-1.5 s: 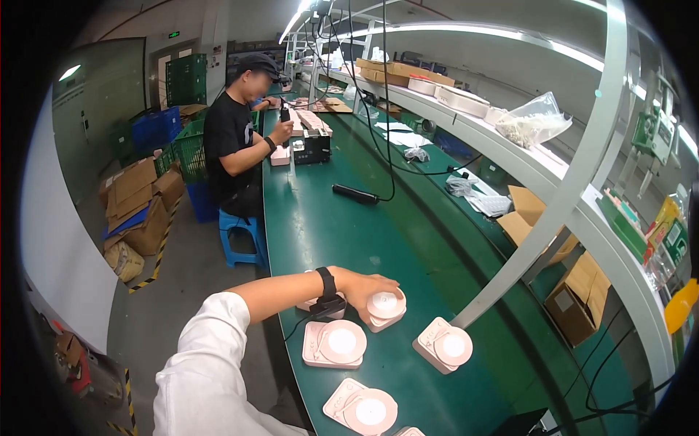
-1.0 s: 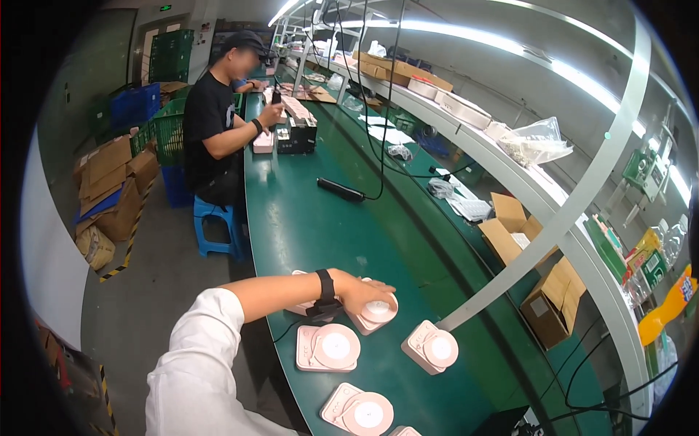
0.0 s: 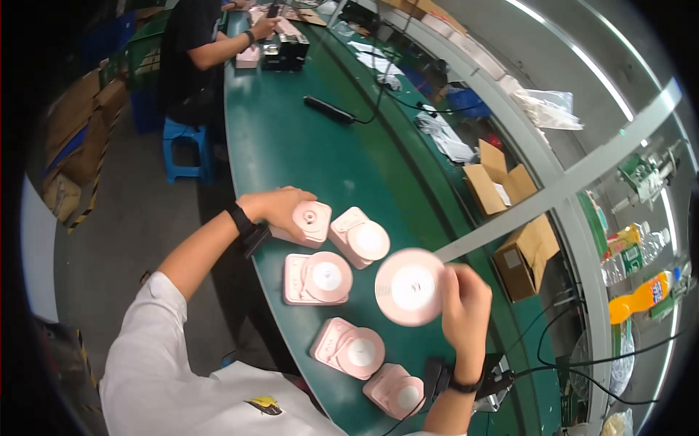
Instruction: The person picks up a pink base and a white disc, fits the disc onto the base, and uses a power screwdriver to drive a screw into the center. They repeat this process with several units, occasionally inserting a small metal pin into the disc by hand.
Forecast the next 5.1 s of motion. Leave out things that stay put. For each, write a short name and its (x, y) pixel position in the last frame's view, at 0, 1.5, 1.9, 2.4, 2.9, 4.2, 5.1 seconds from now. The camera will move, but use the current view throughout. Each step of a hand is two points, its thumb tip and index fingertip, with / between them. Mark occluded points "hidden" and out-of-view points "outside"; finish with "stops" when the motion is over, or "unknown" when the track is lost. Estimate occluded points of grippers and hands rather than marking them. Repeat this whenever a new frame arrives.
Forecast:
pink disc with white center: (412, 287) (304, 217) (307, 213) (310, 215) (305, 206) stops
pink turntable unit with disc: (347, 349) (347, 349) (347, 349) (347, 349) (347, 349) (356, 352) (364, 328)
pink turntable unit with disc: (394, 390) (394, 390) (394, 390) (394, 390) (394, 390) (394, 390) (413, 395)
black corded power screwdriver: (494, 385) (494, 385) (494, 385) (494, 385) (494, 385) (478, 401) (512, 424)
left hand: (296, 244)/(314, 209) (302, 244)/(288, 192) (310, 238)/(300, 195) (307, 247)/(321, 204) (307, 238)/(316, 187) (354, 385)/(370, 350) (388, 408)/(414, 380)
right hand: (447, 271)/(441, 276) (322, 248)/(337, 216) (308, 240)/(315, 209) (371, 265)/(382, 233) (367, 267)/(387, 238) (478, 397)/(492, 397) (511, 408)/(512, 407)

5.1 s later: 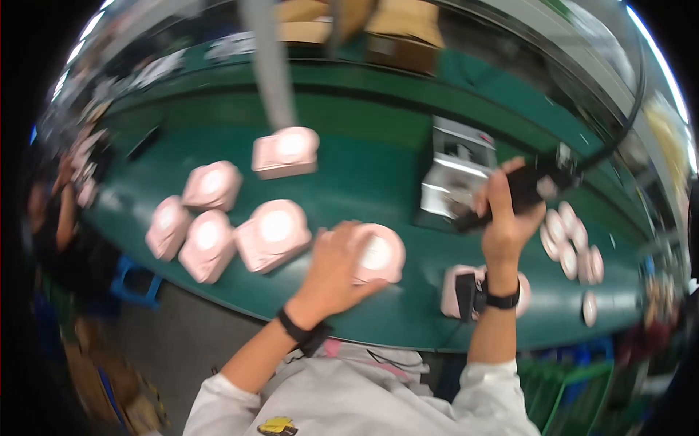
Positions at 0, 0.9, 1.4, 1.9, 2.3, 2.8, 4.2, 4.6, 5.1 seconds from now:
pink turntable unit with disc: (273, 234) (273, 234) (273, 234) (273, 234) (273, 234) (273, 234) (373, 238) (384, 236) (384, 239)
pink turntable unit with disc: (364, 254) (402, 247) (403, 246) (402, 244) (400, 242) (394, 237) (374, 121) stops
black corded power screwdriver: (522, 190) (542, 190) (532, 192) (487, 203) (482, 209) (468, 210) (528, 181) (518, 178) (466, 196)
left hand: (381, 282)/(370, 234) (403, 280)/(407, 233) (401, 278)/(407, 231) (408, 279)/(409, 231) (410, 281)/(410, 232) (412, 279)/(410, 229) (387, 278)/(382, 220) (399, 277)/(398, 225) (406, 281)/(407, 227)
right hand: (495, 172)/(500, 169) (506, 172)/(514, 180) (488, 180)/(499, 182) (435, 197)/(453, 194) (427, 202)/(446, 200) (430, 203)/(450, 203) (508, 167)/(513, 172) (505, 171)/(510, 175) (427, 193)/(444, 192)

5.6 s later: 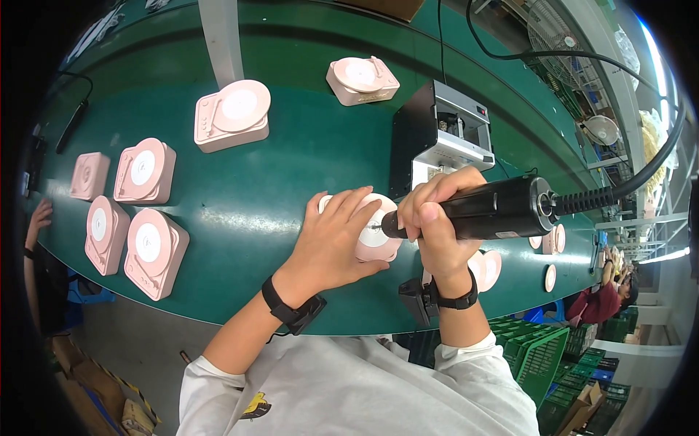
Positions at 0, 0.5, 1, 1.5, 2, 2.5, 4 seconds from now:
pink turntable unit with disc: (156, 253) (156, 253) (156, 253) (156, 253) (156, 253) (156, 253) (291, 255)
pink turntable unit with disc: (232, 116) (232, 116) (261, 137) (363, 230) (372, 238) (370, 238) (320, 72)
pink turntable unit with disc: (360, 228) (361, 158) (340, 79) stops
black corded power screwdriver: (475, 211) (548, 210) (522, 178) (538, 188) (501, 221) (491, 230) (530, 235)
left hand: (377, 263)/(381, 203) (341, 178)/(352, 129) (280, 160)/(268, 111) (372, 263)/(368, 200) (387, 273)/(386, 210) (387, 272)/(383, 210) (331, 258)/(306, 205)
right hand: (417, 201)/(439, 196) (518, 181)/(527, 176) (502, 163)/(509, 162) (517, 170)/(522, 170) (453, 214)/(469, 204) (427, 220)/(449, 214) (525, 241)/(524, 200)

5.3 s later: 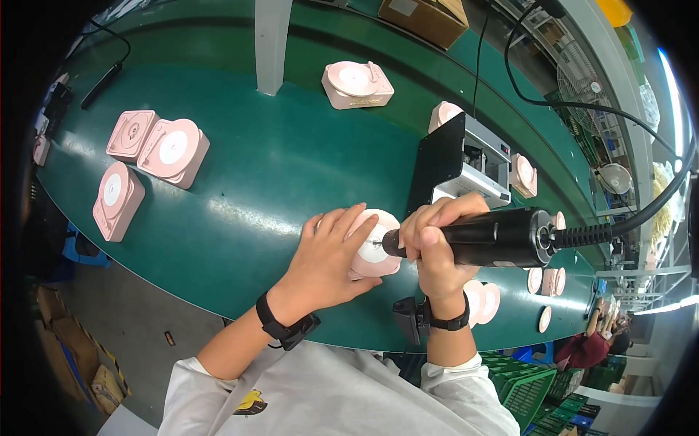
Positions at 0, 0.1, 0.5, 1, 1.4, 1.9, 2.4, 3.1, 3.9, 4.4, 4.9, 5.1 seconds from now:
pink turntable unit with disc: (174, 152) (174, 152) (174, 152) (174, 152) (253, 183) (364, 246) (364, 248) (348, 128) (433, 95) stops
pink turntable base: (118, 201) (118, 201) (118, 201) (118, 201) (118, 201) (118, 201) (118, 201) (118, 201) (121, 196) (394, 286) (391, 265) (392, 263)
pink disc with white center: (114, 189) (114, 189) (114, 189) (114, 189) (114, 189) (114, 189) (114, 189) (114, 189) (116, 185) (392, 283) (398, 261) (398, 259)
pink turntable unit with disc: (364, 244) (361, 244) (363, 157) (483, 119) stops
black corded power screwdriver: (475, 239) (475, 244) (555, 253) (547, 225) (553, 265) (490, 248) (481, 252) (562, 231) (554, 221) (501, 206) (509, 269) (499, 260)
left hand: (371, 278)/(376, 218) (367, 279)/(374, 219) (361, 181)/(366, 136) (212, 122)/(209, 85) (276, 215)/(267, 152) (375, 284)/(379, 221) (375, 284)/(379, 222) (353, 154)/(358, 108) (120, 187)/(105, 175) (356, 266)/(363, 223) (381, 287)/(391, 235) (381, 289)/(391, 236)
right hand: (418, 226)/(441, 221) (417, 228)/(441, 223) (549, 231)/(550, 228) (529, 204)/(534, 204) (549, 251)/(551, 246) (452, 236)/(467, 224) (426, 239)/(449, 228) (554, 216)/(558, 216) (533, 198)/(529, 208) (466, 245)/(496, 229) (455, 257)/(473, 250) (444, 248)/(464, 240)

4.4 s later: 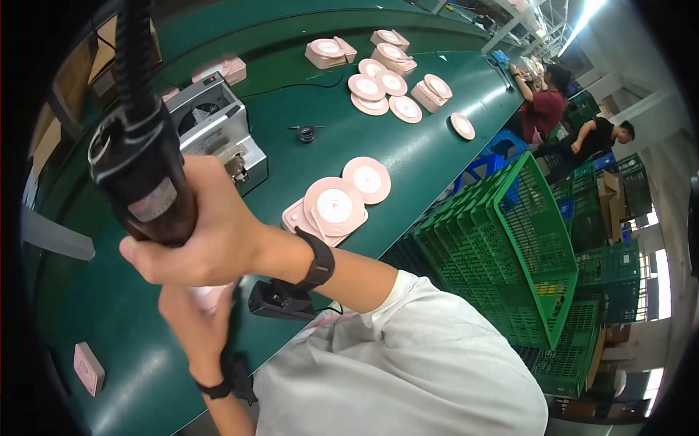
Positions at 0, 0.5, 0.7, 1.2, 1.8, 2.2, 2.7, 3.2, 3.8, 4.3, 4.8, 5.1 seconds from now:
pink turntable base: (210, 294) (205, 277) (202, 276) (201, 278) (199, 278) (226, 250) (136, 186) (180, 92) stops
pink disc with white center: (210, 292) (204, 269) (200, 269) (195, 272) (191, 274) (226, 243) (140, 184) (164, 103) stops
pink turntable unit with disc: (325, 215) (325, 215) (325, 215) (325, 215) (325, 215) (325, 215) (325, 215) (325, 215) (318, 207) (321, 216) (305, 216) (329, 214)
black corded power screwdriver: (147, 180) (215, 195) (207, 199) (205, 202) (198, 197) (138, 264) (302, 319) (306, 251) (316, 238) stops
left hand: (219, 292)/(183, 266) (256, 280)/(210, 246) (258, 281)/(210, 246) (258, 282)/(212, 245) (256, 281)/(211, 246) (200, 293)/(186, 270) (172, 225)/(158, 198) (322, 231)/(323, 183) (331, 227)/(322, 185) (330, 240)/(314, 197) (337, 244)/(319, 215) (340, 241)/(321, 214)
right hand: (137, 253)/(140, 212) (176, 247)/(184, 222) (171, 249)/(177, 222) (170, 253)/(173, 231) (170, 257)/(163, 234) (157, 305)/(170, 266) (313, 351)/(310, 312) (312, 265)/(319, 235) (430, 191)/(430, 188) (406, 220)/(421, 212) (407, 220)/(408, 221) (428, 222)/(435, 213)

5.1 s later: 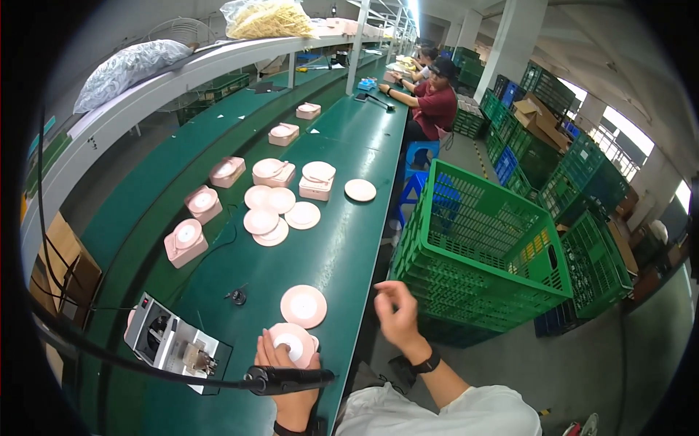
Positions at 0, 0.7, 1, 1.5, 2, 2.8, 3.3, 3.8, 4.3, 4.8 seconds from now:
pink turntable unit with disc: (289, 348) (266, 395) (234, 430) (216, 428) (215, 430) outside (112, 387) stops
pink disc with white center: (304, 306) (304, 306) (304, 306) (304, 306) (304, 306) (304, 306) (304, 306) (300, 314) (290, 329) (288, 386)
black corded power screwdriver: (288, 379) (305, 327) (199, 307) (180, 327) (206, 369) (216, 377) (218, 345) (189, 379) stops
left hand: (313, 359)/(285, 349) (297, 394)/(273, 384) (277, 428)/(250, 418) (265, 418)/(223, 407) (267, 418)/(226, 405) (271, 428)/(228, 413) unknown
right hand: (371, 303)/(374, 289) (275, 365)/(280, 342) (171, 339)/(182, 328) (165, 361)/(176, 355) (191, 411)/(193, 398) (202, 393)/(205, 378) (223, 372)/(217, 344) (296, 338)/(300, 303) (298, 350)/(292, 316) (312, 383)/(293, 381)

